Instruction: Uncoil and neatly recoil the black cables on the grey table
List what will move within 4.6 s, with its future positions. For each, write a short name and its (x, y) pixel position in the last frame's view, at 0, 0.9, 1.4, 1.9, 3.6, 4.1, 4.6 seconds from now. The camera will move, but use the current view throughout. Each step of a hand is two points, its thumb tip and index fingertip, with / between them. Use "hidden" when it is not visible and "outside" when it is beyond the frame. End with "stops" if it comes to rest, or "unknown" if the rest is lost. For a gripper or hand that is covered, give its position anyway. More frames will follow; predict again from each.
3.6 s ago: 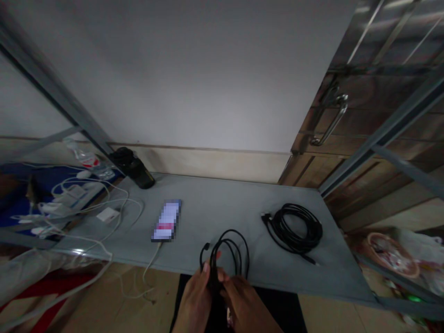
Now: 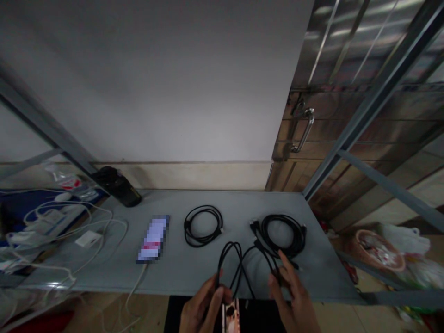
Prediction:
black cable: (244, 270) (244, 268) (243, 271) (233, 264) hidden (225, 273) (222, 280)
left hand: (219, 288)/(220, 273) (256, 328)/(243, 281) (221, 286)/(226, 271) (204, 269)/(213, 253) unknown
right hand: (272, 276)/(276, 254) (265, 280)/(253, 280) (276, 278)/(263, 276) (260, 324)/(252, 322) unknown

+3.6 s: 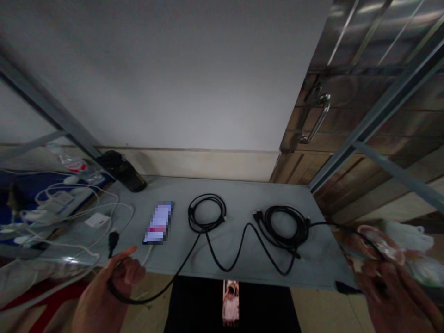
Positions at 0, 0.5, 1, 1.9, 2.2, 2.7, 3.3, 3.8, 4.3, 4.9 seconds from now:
black cable: hidden (227, 258) (224, 264) (232, 269) (227, 264) (205, 215) stops
black cable: (285, 228) (285, 228) (285, 228) (285, 228) (285, 228) (285, 228) (285, 228) (285, 226) (296, 226) (374, 233)

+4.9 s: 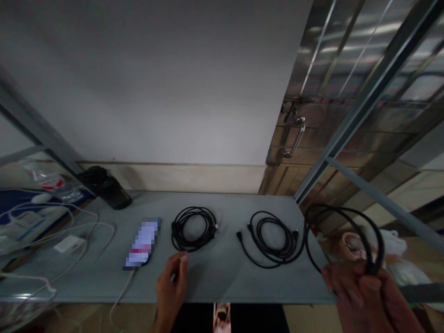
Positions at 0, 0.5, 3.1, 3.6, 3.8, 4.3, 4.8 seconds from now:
black cable: (343, 240) (253, 267) (190, 280) (206, 282) (212, 283) (210, 278) (194, 228)
left hand: (187, 259)/(185, 255) (219, 302)/(233, 308) (152, 294)/(165, 321) unknown
right hand: (373, 273)/(356, 281) (308, 282)/(296, 293) (217, 330)/(225, 295) unknown

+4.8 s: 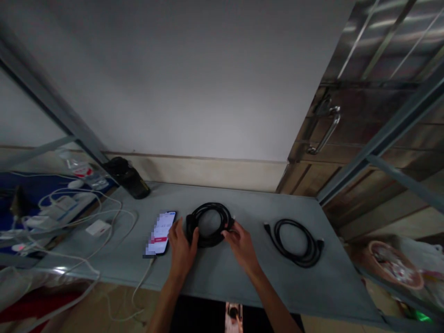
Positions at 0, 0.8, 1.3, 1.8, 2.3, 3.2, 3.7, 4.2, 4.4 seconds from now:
black cable: (296, 242) (297, 243) (312, 254) (314, 257) (257, 274) (271, 263) (270, 266) (264, 272) (256, 280)
left hand: (196, 229)/(187, 216) (213, 245)/(215, 232) (215, 243)/(215, 231) (212, 247)/(212, 236) (240, 299)/(237, 280) (152, 269)/(167, 263) (162, 271)/(176, 268) (189, 270)/(199, 263) (207, 271)/(220, 262)
right hand: (223, 230)/(223, 225) (297, 272)/(299, 259) (297, 271)/(302, 270) (298, 275)/(299, 270) (250, 313)/(246, 288) (411, 297)/(394, 298) (397, 287)/(385, 298) (343, 284)/(329, 282) (294, 297)/(286, 288)

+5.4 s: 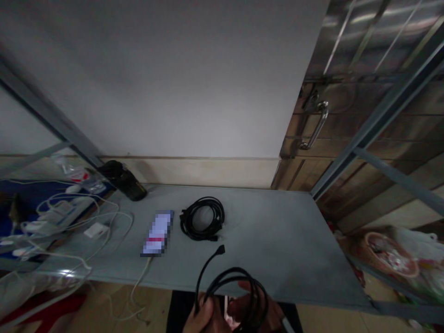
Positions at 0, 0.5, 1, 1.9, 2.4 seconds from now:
black cable: (233, 294) (234, 290) (243, 291) (203, 219) (205, 219)

